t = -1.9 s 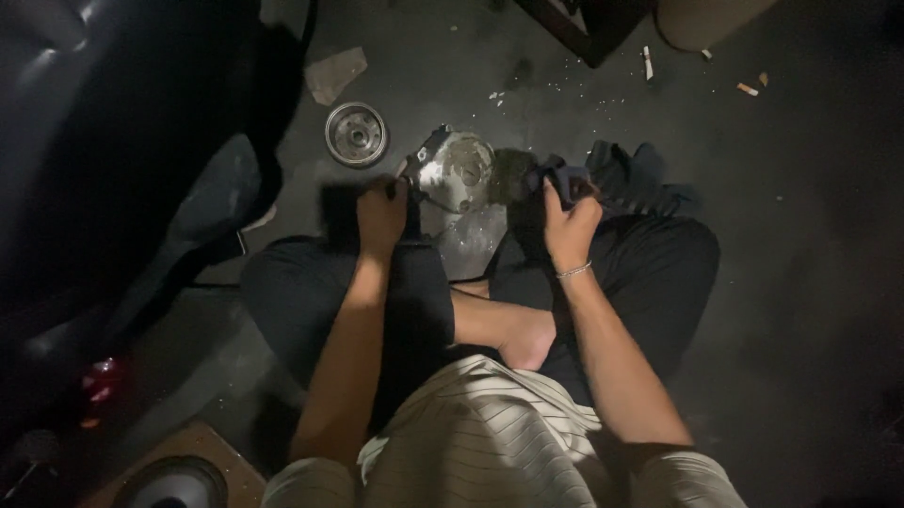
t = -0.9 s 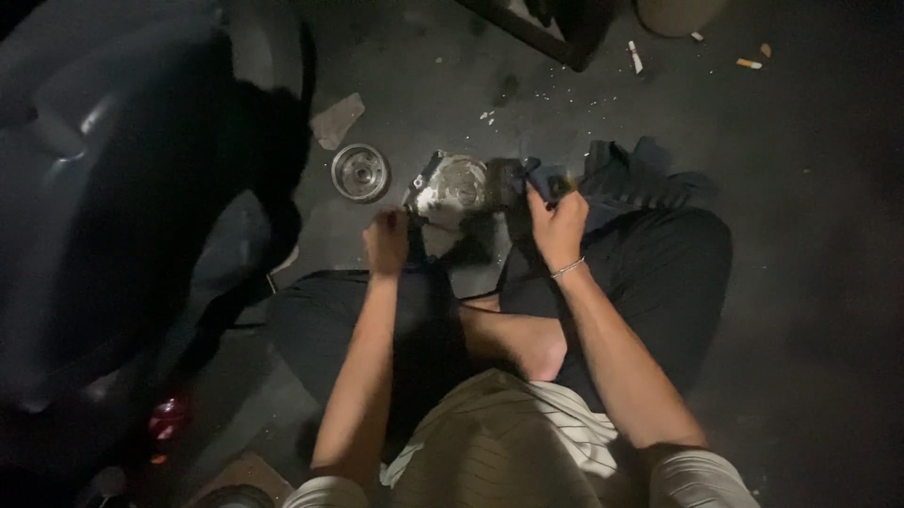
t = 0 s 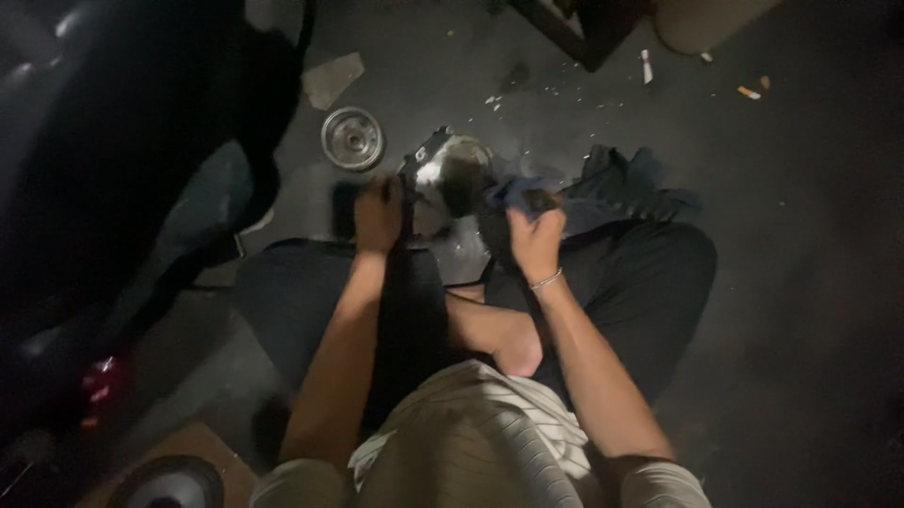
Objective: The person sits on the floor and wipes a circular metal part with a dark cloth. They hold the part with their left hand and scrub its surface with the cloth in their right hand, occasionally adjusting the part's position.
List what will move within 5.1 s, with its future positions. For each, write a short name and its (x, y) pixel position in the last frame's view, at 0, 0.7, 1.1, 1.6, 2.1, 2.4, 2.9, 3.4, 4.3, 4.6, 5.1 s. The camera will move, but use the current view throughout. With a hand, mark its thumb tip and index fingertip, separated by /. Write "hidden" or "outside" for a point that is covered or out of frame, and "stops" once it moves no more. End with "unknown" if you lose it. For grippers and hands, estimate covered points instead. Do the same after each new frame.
brush wrapped in dark cloth: (511, 192) (502, 214) (519, 204) (543, 177) (491, 139) (524, 126) (509, 190) (478, 214) (546, 186) (509, 161) (508, 150)
right hand: (515, 199)/(525, 192) (500, 220)/(512, 206) (514, 217)/(522, 212) (537, 188)/(544, 186) (498, 130)/(506, 140) (531, 124)/(538, 123) (526, 202)/(533, 202) (476, 227)/(485, 219) (535, 196)/(549, 192) (520, 164)/(518, 172) (500, 156)/(525, 143)

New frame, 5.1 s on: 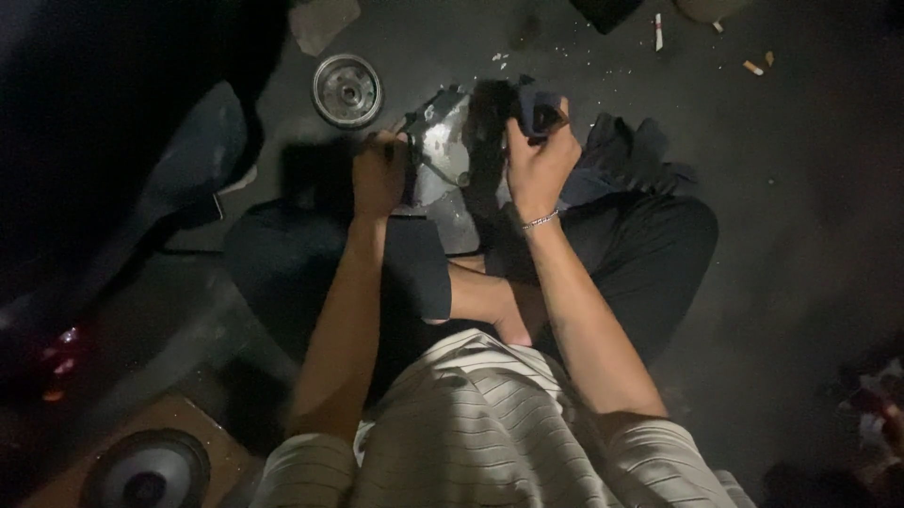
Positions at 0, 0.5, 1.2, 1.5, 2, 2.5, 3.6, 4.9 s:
brush wrapped in dark cloth: (528, 110) (529, 126) (531, 140) (555, 154) (550, 148) (534, 160) (518, 166) (535, 129)
left hand: (407, 133)/(405, 152) (409, 131)/(406, 145) (413, 129)/(408, 139) (415, 138)/(411, 150) (413, 130)/(407, 143) (413, 140)/(409, 149) (394, 140)/(390, 153) (387, 144)/(390, 160)
right hand: (519, 116)/(547, 105) (543, 140)/(532, 162) (542, 142)/(527, 158) (568, 155)/(568, 161) (561, 147)/(566, 147) (535, 170)/(541, 170) (511, 176)/(520, 173) (531, 149)/(547, 148)

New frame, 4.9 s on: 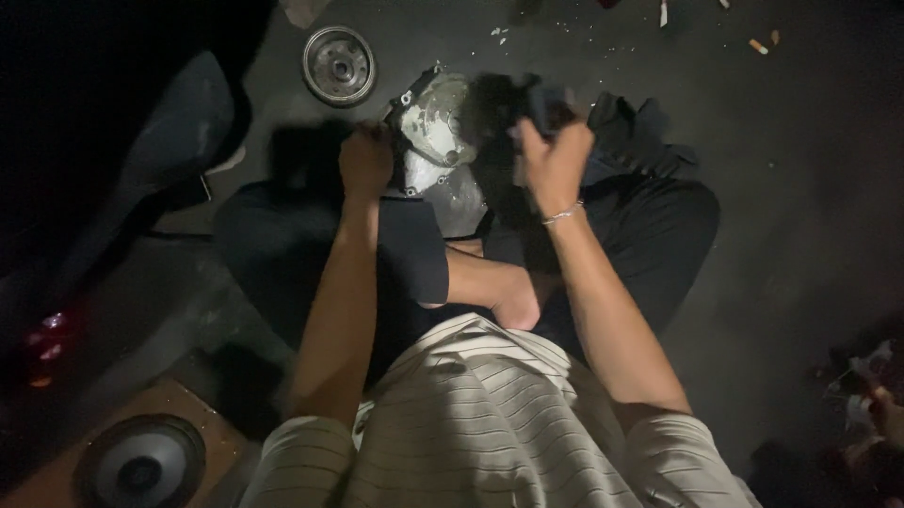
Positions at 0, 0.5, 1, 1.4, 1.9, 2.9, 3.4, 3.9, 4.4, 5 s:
brush wrapped in dark cloth: (534, 107) (557, 92) (568, 121) (511, 111) (501, 94) (526, 130) (534, 153) (539, 139) (554, 121) (534, 111)
right hand: (529, 128)/(546, 128) (539, 110)/(554, 96) (561, 126)/(572, 131) (527, 118)/(530, 125) (509, 87)/(509, 119) (526, 128)/(532, 137) (526, 161)/(535, 156) (534, 142)/(540, 143) (539, 132)/(554, 130) (530, 118)/(537, 132)

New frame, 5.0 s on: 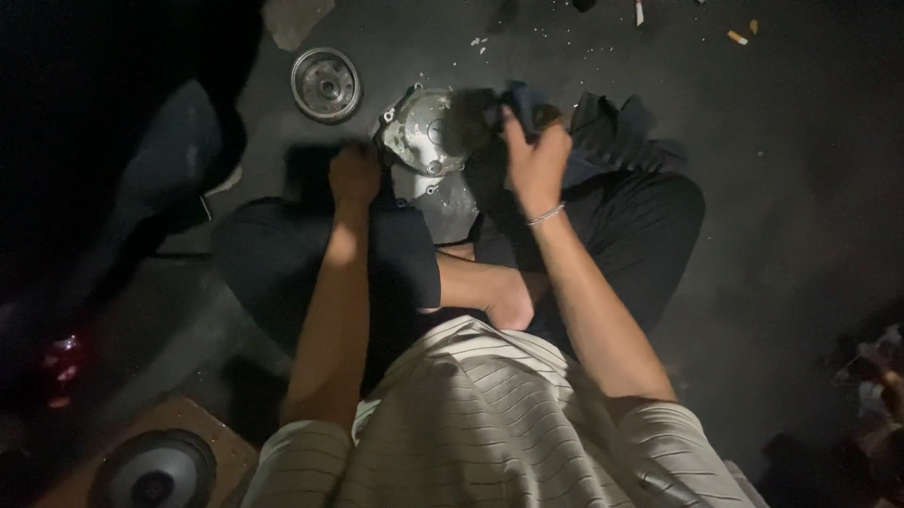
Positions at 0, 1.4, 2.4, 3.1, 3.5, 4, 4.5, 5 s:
brush wrapped in dark cloth: (508, 111) (495, 123) (476, 134) (470, 144) (479, 137) (491, 155) (521, 164) (520, 148)
left hand: (366, 141)/(370, 157) (365, 144)/(368, 154) (364, 139)/(371, 154) (368, 134)/(372, 150) (371, 131)/(374, 147) (372, 129)/(377, 152) (374, 119)/(375, 126) (373, 119)/(376, 148)
right hand: (505, 118)/(513, 132) (503, 115)/(510, 132) (477, 143)/(483, 151) (462, 145)/(472, 153) (481, 142)/(485, 151) (494, 155)/(497, 169) (521, 163)/(528, 191) (526, 142)/(537, 146)

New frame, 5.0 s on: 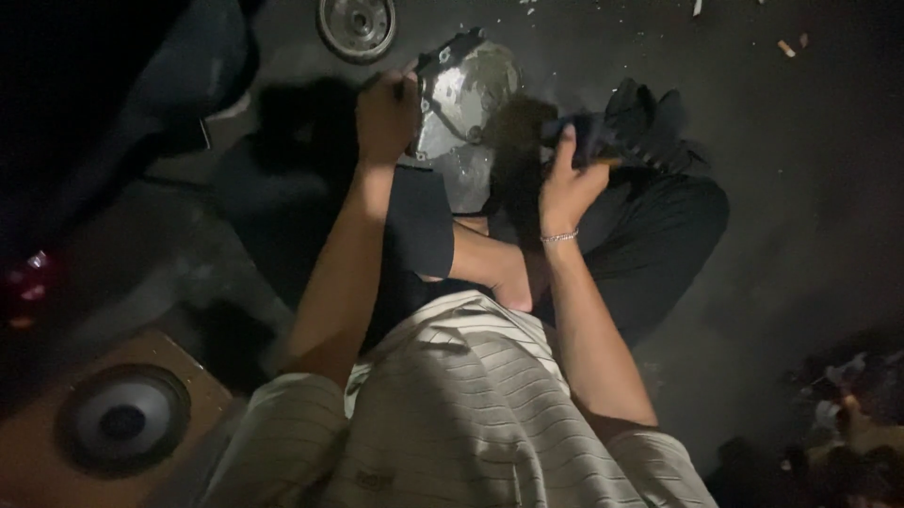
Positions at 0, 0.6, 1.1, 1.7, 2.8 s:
brush wrapped in dark cloth: (559, 137) (568, 98) (578, 113) (576, 81) (549, 132)
right hand: (568, 132)/(576, 138) (575, 103)/(581, 106) (582, 107)/(589, 115) (587, 69)/(597, 71) (549, 135)/(555, 134)

